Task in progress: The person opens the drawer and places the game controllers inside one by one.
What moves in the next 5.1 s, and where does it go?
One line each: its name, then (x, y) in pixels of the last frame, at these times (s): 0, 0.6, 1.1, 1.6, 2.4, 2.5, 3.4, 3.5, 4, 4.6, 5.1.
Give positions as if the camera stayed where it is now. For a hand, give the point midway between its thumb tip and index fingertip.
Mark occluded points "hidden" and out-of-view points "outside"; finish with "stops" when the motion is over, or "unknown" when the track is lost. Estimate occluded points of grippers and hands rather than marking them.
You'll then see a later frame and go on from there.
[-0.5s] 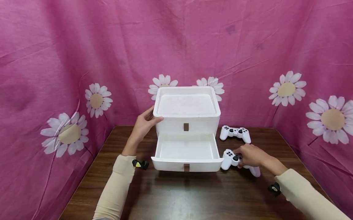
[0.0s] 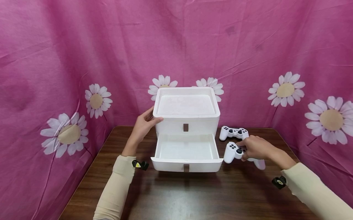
white game controller: (244, 153) (247, 146) (246, 138) (243, 132) (223, 129) (221, 129) (199, 133) (198, 135) (193, 139) (190, 143) (189, 146)
right hand: (243, 156) (246, 147) (244, 140) (240, 133) (227, 134) (226, 134) (201, 139) (199, 139) (194, 143) (189, 146) (189, 150)

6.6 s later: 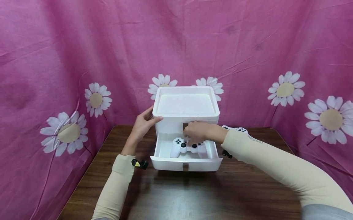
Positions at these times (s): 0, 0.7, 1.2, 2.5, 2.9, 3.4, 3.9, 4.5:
white game controller: (189, 146) (189, 146) (189, 146) (189, 146) (189, 146) (189, 146) (189, 145) (188, 139)
white plastic drawer with brown pull tab: (186, 165) (186, 165) (186, 165) (186, 165) (186, 165) (186, 165) (186, 165) (185, 156)
right hand: (191, 145) (201, 141) (203, 149) (198, 174) (192, 176) (190, 177) (186, 171) (185, 161)

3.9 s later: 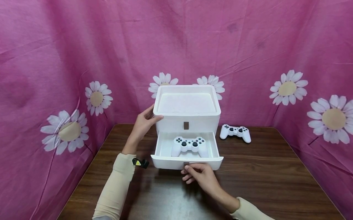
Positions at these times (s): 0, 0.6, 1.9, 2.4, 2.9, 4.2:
white plastic drawer with brown pull tab: (186, 164) (186, 155) (186, 137) stops
right hand: (187, 171) (186, 161) (187, 139) (189, 141) (191, 151) (187, 156)

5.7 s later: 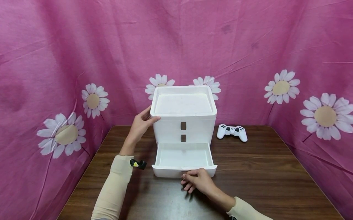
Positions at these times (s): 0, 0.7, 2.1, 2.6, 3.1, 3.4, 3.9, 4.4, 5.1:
right hand: (185, 180) (194, 177) (235, 125) (238, 127) (236, 128) (234, 131) (234, 133) stops

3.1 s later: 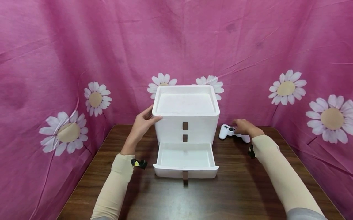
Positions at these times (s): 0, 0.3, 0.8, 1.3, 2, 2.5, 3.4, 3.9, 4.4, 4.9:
white game controller: (235, 132) (235, 132) (234, 133) (234, 135) (237, 134) (240, 131) (236, 138) (223, 137) (212, 137) (201, 140)
right hand: (239, 129) (237, 131) (237, 134) (238, 135) (239, 134) (241, 132) (235, 140) (226, 143) (216, 142) (204, 145)

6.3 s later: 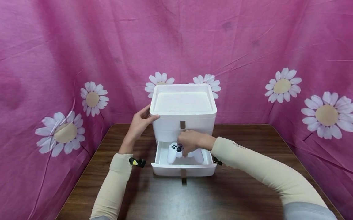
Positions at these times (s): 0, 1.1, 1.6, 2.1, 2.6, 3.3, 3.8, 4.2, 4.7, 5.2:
right hand: (186, 155) (186, 158) (186, 156) (188, 153) (191, 158) (193, 172) (191, 175) (188, 181) (185, 179) (184, 176)

